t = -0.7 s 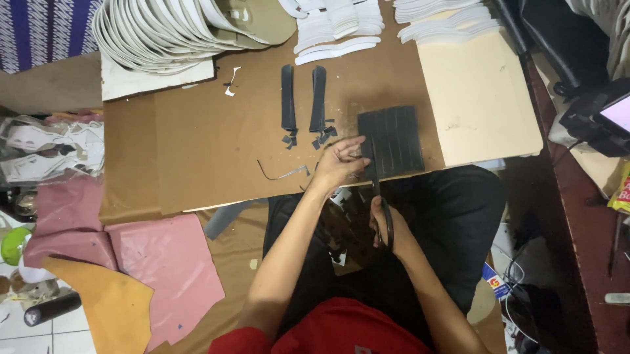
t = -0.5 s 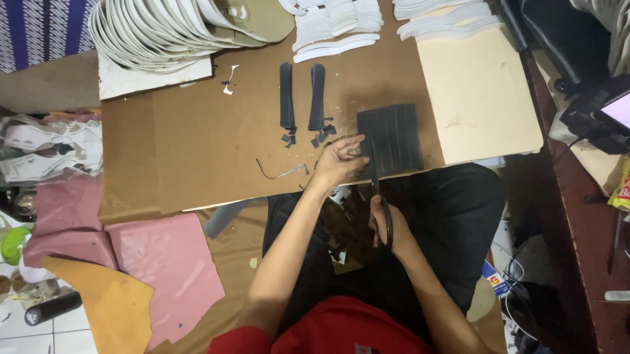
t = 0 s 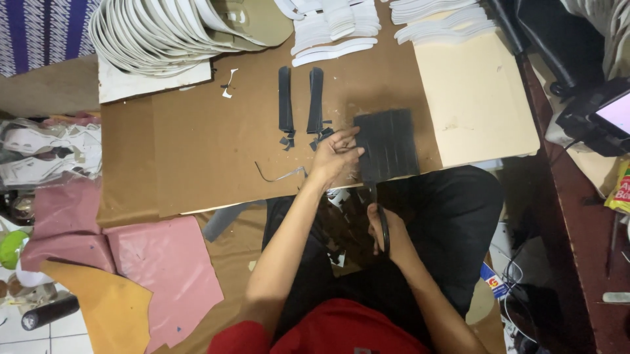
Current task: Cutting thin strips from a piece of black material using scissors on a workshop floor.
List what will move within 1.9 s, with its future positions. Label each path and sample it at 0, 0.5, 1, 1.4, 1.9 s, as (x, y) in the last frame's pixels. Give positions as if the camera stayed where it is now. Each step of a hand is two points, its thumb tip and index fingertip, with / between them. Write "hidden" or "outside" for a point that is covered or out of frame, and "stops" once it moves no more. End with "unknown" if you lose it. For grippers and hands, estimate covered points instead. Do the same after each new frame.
black-handled scissors: (379, 208) (379, 197) (379, 199) (379, 189) (377, 190)
right hand: (371, 201)/(371, 231) (374, 190)/(369, 220) (371, 191)/(371, 223) (370, 182)/(366, 212) (367, 181)/(368, 213)

